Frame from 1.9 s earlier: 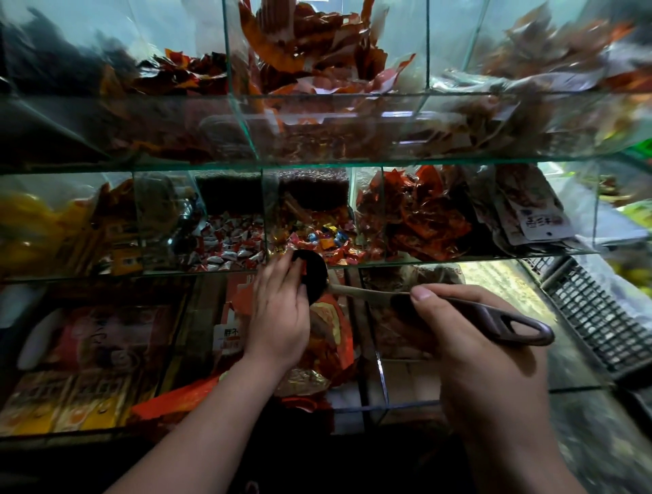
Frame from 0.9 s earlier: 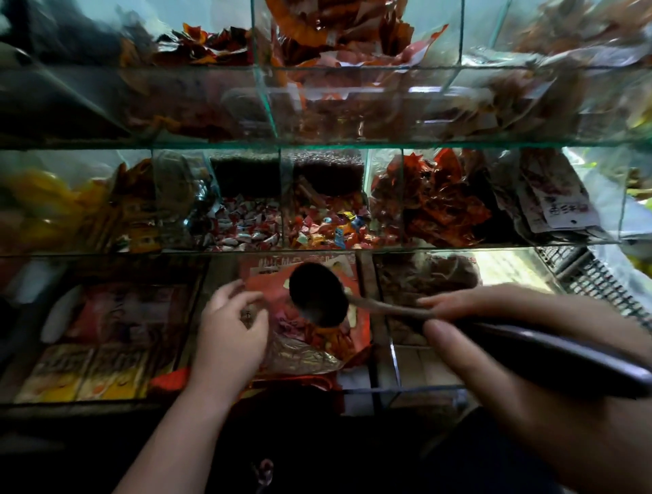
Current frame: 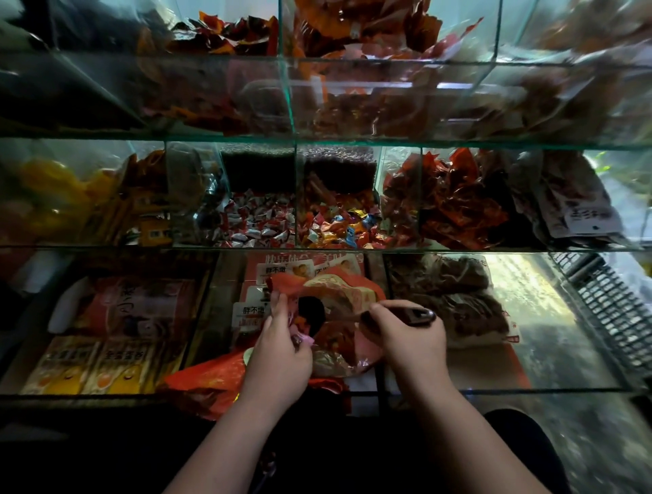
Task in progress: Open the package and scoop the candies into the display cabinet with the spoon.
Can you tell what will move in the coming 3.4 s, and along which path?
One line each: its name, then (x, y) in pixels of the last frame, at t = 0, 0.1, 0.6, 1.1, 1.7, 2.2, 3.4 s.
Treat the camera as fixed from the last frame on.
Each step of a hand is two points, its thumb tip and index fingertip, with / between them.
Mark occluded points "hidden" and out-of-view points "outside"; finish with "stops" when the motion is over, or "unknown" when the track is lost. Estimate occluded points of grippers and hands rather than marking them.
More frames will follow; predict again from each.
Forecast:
black ladle spoon: (354, 318) (366, 322) (409, 326) (442, 294) (410, 207) (402, 333) (381, 321)
open red candy bag: (331, 324) (333, 324) (347, 327) (342, 325) (342, 325) (342, 325) (331, 325)
spoonful of wrapped candies: (302, 328) (302, 325) (329, 304) (337, 255) hidden hidden hidden
left hand: (308, 334)/(283, 289) (306, 329)/(285, 286) (331, 299)/(316, 286) (328, 254)/(313, 222) (351, 208)/(344, 192) (271, 308)/(270, 295) (302, 313)/(294, 276)
right hand: (372, 305)/(371, 304) (386, 305)/(384, 307) (444, 314)/(438, 315) (484, 302)/(477, 289) (412, 231)/(413, 221) (414, 336)/(409, 373) (411, 306)/(410, 307)

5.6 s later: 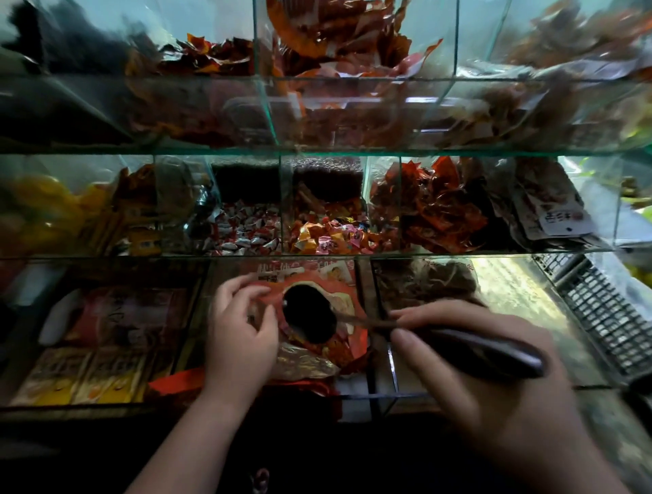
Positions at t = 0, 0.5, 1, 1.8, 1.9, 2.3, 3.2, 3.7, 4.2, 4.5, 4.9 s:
black ladle spoon: (382, 326) (338, 326) (336, 318) (392, 320) (399, 320) (413, 312) (409, 228) (348, 340) (308, 315) (309, 317) (356, 323)
open red candy bag: (316, 336) (307, 313) (310, 324) (322, 318) (333, 320) (341, 316) (341, 316) (296, 327) (296, 300) (292, 307) (308, 315)
spoonful of wrapped candies: hidden hidden (292, 320) (313, 308) (316, 306) (330, 299) hidden hidden hidden hidden hidden
left hand: (270, 303)/(271, 289) (298, 341)/(276, 291) (300, 340)/(267, 291) (337, 319)/(330, 323) (331, 313)/(328, 308) (320, 298)/(315, 277) (317, 230)/(317, 214) (273, 324)/(264, 299) (270, 334)/(265, 290) (273, 329)/(265, 289) (286, 326)/(269, 291)
right hand: (396, 342)/(402, 386) (333, 331)/(336, 325) (343, 306)/(341, 311) (421, 282)/(424, 326) (435, 288)/(432, 326) (458, 284)/(437, 299) (426, 242)/(424, 229) (342, 350)/(340, 344) (302, 320)/(302, 313) (309, 310)/(307, 315) (378, 300)/(371, 306)

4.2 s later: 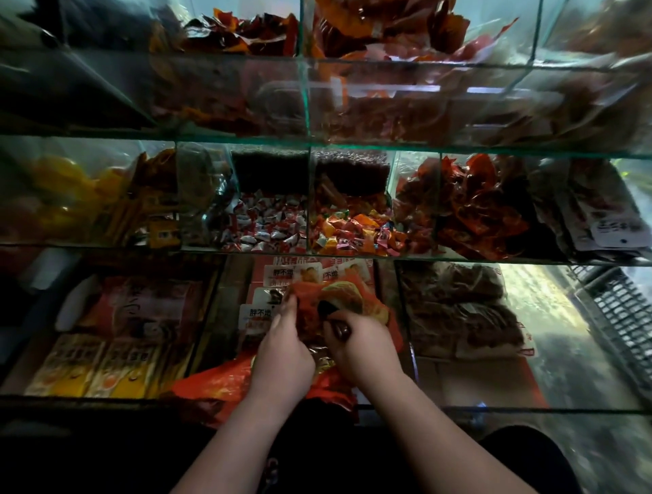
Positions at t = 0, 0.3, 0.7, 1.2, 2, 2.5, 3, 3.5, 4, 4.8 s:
black ladle spoon: (332, 319) (334, 322) (390, 336) (427, 344) (468, 345) (487, 222) (455, 267) (371, 343) (373, 350) (395, 370)
open red candy bag: (336, 316) (333, 325) (355, 338) (389, 359) (436, 358) (436, 358) (436, 358) (347, 340) (374, 345) (389, 355)
spoonful of wrapped candies: hidden hidden (318, 332) (346, 322) (362, 297) (389, 188) hidden hidden hidden hidden
left hand: (292, 337)/(288, 290) (295, 331)/(287, 289) (309, 331)/(292, 291) (348, 326)/(330, 296) (350, 293)/(335, 265) (375, 195)/(369, 169) (349, 226)/(346, 198) (304, 328)/(296, 292) (325, 328)/(327, 280) (329, 334)/(328, 283)
right hand: (325, 324)/(325, 315) (335, 315)/(332, 320) (416, 312)/(407, 318) (466, 333)/(464, 332) (525, 338)/(480, 313) (506, 230)/(509, 225) (419, 327)/(430, 299) (369, 366)/(354, 348) (374, 360)/(368, 344) (388, 376)/(378, 354)

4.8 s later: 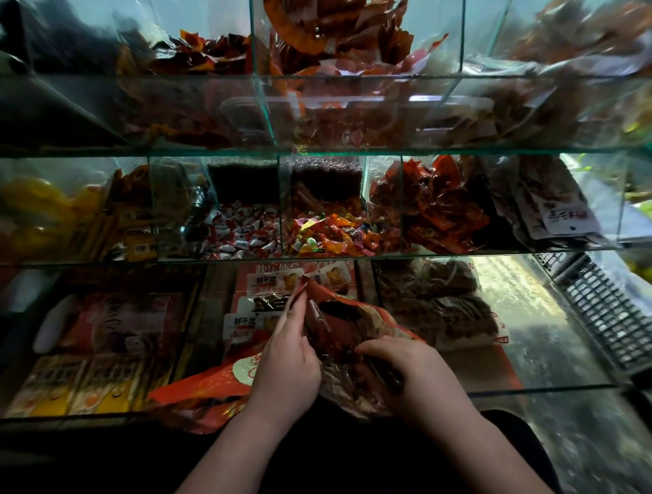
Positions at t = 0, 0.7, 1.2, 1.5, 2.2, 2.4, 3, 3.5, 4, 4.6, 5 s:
black ladle spoon: (367, 362) (376, 343) (370, 334) (372, 335) (395, 340) (398, 338) (408, 315) (408, 212) (415, 287) (333, 335) (358, 329)
open red candy bag: (346, 341) (346, 338) (326, 329) (319, 328) (331, 330) (331, 330) (331, 330) (331, 330) (331, 330) (319, 316) (326, 323)
spoonful of wrapped candies: hidden (313, 334) (287, 332) (284, 327) (293, 321) (296, 320) (298, 286) hidden hidden hidden hidden
left hand: (305, 333)/(302, 284) (297, 327)/(286, 277) (281, 347)/(269, 296) (294, 326)/(271, 302) (295, 318)/(272, 293) (299, 315)/(277, 291) (301, 286)/(274, 247) (333, 204)/(319, 184) (270, 310)/(261, 289) (290, 346)/(282, 284) (294, 343)/(284, 284)
right hand: (361, 367)/(351, 348) (394, 334)/(392, 338) (404, 314)/(401, 318) (410, 318)/(401, 318) (440, 327)/(431, 329) (440, 319)/(431, 325) (459, 310)/(449, 314) (426, 224)/(425, 219) (414, 307)/(407, 320) (330, 341)/(323, 332) (357, 322)/(359, 321)

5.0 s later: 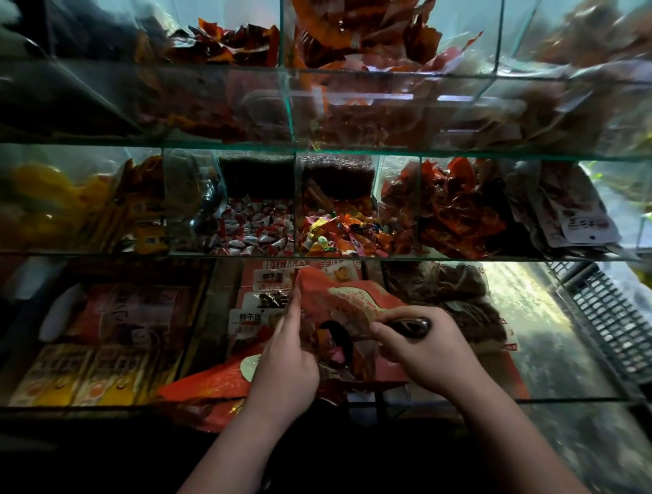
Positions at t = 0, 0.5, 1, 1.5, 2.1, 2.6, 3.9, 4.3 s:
black ladle spoon: (372, 332) (395, 318) (422, 323) (467, 238) (420, 273) (382, 336) (404, 338) (426, 336)
open red candy bag: (344, 326) (336, 318) (347, 324) (347, 324) (347, 324) (351, 340) (370, 340) (369, 332)
spoonful of wrapped candies: (328, 344) (297, 323) (303, 313) (359, 203) hidden hidden hidden hidden
left hand: (304, 343)/(296, 283) (316, 325)/(284, 287) (316, 304)/(280, 268) (352, 208)/(338, 172) (316, 253)/(306, 224) (295, 315)/(306, 296) (325, 323)/(328, 288) (347, 325)/(321, 289)
right hand: (371, 325)/(373, 324) (430, 298)/(427, 301) (460, 307)/(463, 313) (510, 234)/(507, 233) (436, 307)/(416, 334) (384, 355)/(375, 340) (433, 318)/(428, 323) (468, 313)/(460, 325)

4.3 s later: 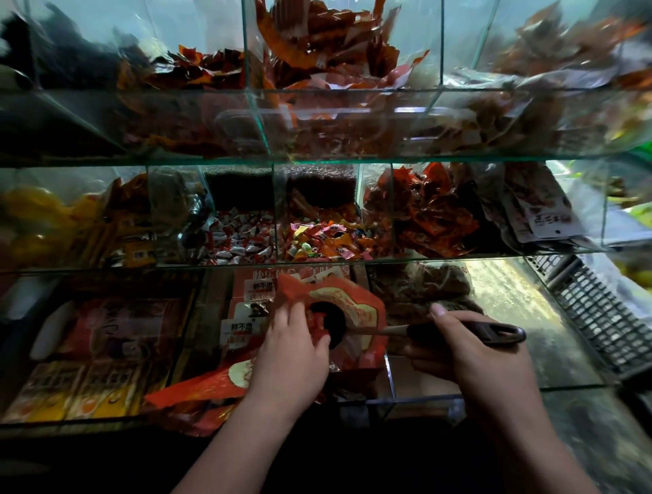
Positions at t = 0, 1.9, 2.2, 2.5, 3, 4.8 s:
black ladle spoon: (397, 330) (379, 355) (348, 330) (350, 350) (383, 337) (381, 267)
open red candy bag: (341, 328) (328, 327) (338, 323) (331, 330) (347, 336) (320, 323)
left hand: (328, 325)/(302, 293) (288, 340)/(291, 307) (304, 339)/(305, 290) (296, 347)/(290, 296) (297, 344)/(291, 297) (278, 289)/(274, 279)
right hand: (434, 306)/(428, 318) (387, 373)/(381, 365) (340, 350)/(333, 331) (343, 355)/(348, 349) (393, 321)/(391, 326) (393, 290)/(391, 271)

